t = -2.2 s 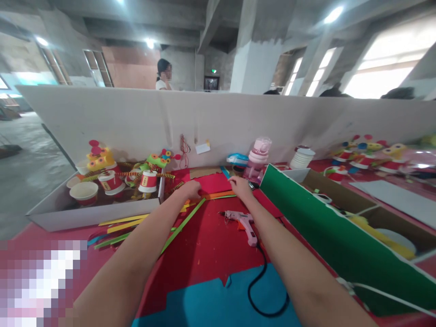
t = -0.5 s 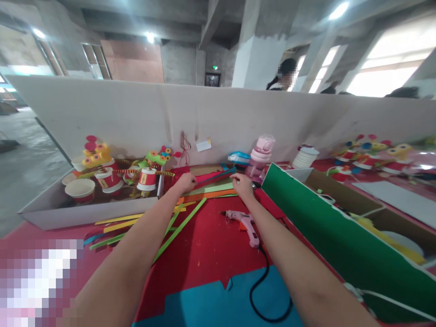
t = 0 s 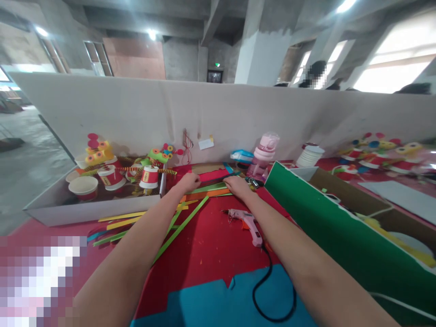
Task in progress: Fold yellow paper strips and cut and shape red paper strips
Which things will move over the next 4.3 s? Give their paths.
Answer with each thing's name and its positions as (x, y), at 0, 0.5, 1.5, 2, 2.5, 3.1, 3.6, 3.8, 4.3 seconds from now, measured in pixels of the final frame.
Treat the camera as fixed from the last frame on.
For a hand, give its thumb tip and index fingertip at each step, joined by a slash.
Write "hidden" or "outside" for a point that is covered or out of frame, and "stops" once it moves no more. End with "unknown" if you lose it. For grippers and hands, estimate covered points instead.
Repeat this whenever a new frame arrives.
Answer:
large red paper sheet: hidden hidden hidden (213, 188) (226, 180) (261, 171) (189, 271) (189, 269) (180, 273)
left hand: (200, 184)/(197, 186) (198, 184)/(199, 186) (197, 182)/(197, 185) (203, 187)/(207, 184) (201, 185)/(205, 183) (202, 188)/(207, 183) (173, 228)/(181, 222) outside/(188, 269) (152, 319)/(168, 297)
right hand: (226, 184)/(224, 184) (227, 173)/(227, 173) (224, 181)/(226, 185) (215, 183)/(212, 185) (215, 181)/(213, 183) (266, 165)/(262, 178) (220, 271)/(221, 275) (204, 285)/(208, 301) outside/(273, 273)

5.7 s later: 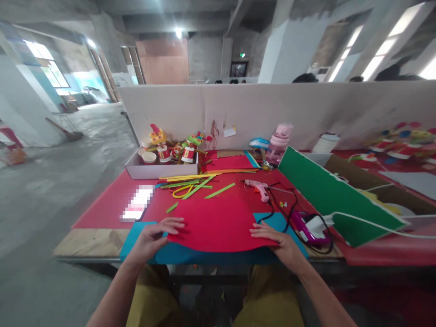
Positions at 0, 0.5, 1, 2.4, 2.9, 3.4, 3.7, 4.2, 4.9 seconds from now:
large red paper sheet: (213, 221) (216, 222) (215, 220) (220, 249) (311, 180) (302, 204) (299, 201) (278, 228) (244, 181)
green paper strip: (220, 191) (220, 191) (220, 191) (220, 191) (213, 194) (214, 184) (214, 186) (208, 185) (208, 185)
left hand: (175, 235)/(180, 230) (175, 219)/(176, 224) (177, 222)/(177, 218) (149, 222)/(156, 209) (196, 205)/(196, 201) (198, 197)/(199, 200) (194, 196)/(193, 197) (223, 186)/(229, 180) (221, 183)/(219, 178)
right hand: (260, 241)/(252, 236) (252, 220)/(259, 231) (253, 214)/(254, 216) (249, 253)/(241, 246) (321, 191)/(318, 188) (311, 200)/(307, 204) (305, 205)/(305, 213) (317, 205)/(310, 203) (269, 169)/(266, 167)

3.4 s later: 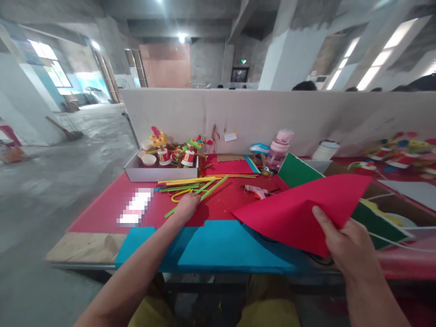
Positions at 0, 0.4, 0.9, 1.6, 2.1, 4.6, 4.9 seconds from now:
large red paper sheet: (305, 213) (302, 211) (281, 239) (245, 187) (242, 180) (232, 164) (232, 164)
left hand: (197, 202)/(198, 205) (193, 200)/(192, 202) (224, 192)/(229, 186) (221, 188)/(219, 183) (213, 183)/(213, 184) (221, 188)/(222, 191) (221, 189)/(222, 191)
right hand: (313, 210)/(309, 214) (308, 215)/(307, 223) (321, 216)/(313, 213) (270, 175)/(267, 174) (278, 170)/(277, 178) (258, 171)/(261, 170) (275, 183)/(277, 182)

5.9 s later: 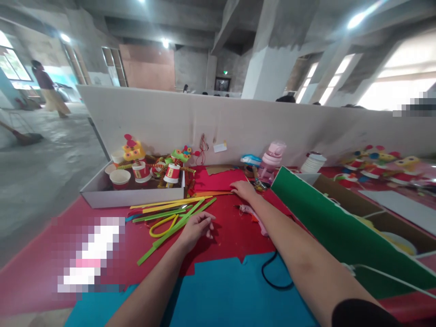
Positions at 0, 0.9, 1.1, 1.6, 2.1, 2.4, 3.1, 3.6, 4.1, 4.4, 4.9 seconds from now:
right hand: (232, 191)/(230, 187) (226, 187)/(223, 184) (227, 189)/(223, 185) (227, 186)/(225, 185) (227, 182)/(226, 184) (226, 179)/(228, 182) (226, 184)/(227, 183) (204, 190)/(206, 185) (191, 188)/(201, 189) (195, 187)/(200, 184) (205, 163)/(212, 171)

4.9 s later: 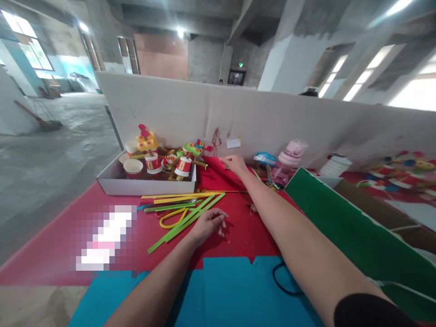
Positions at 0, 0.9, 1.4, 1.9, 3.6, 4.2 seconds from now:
red paper sheet: (217, 170) (205, 189) (167, 279) (150, 281) outside outside
notched red paper sheet: hidden (267, 202) (252, 265) (238, 256) (287, 259) (292, 266)
left hand: (229, 215)/(228, 218) (164, 210)/(185, 205) (140, 276)/(141, 250) (124, 269)/(124, 259) (200, 326)/(211, 277) (237, 259)/(227, 256)
right hand: (219, 157)/(224, 167) (200, 235)/(198, 239) (244, 247)/(242, 237) (241, 233)/(252, 226) (313, 252)/(301, 246) (323, 266)/(312, 264)

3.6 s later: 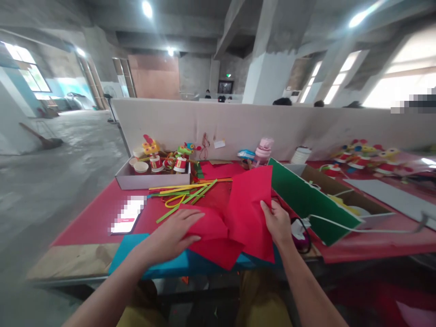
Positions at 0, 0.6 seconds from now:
red paper sheet: (208, 236) (200, 267)
left hand: (194, 232)/(200, 215) (221, 219)/(215, 219)

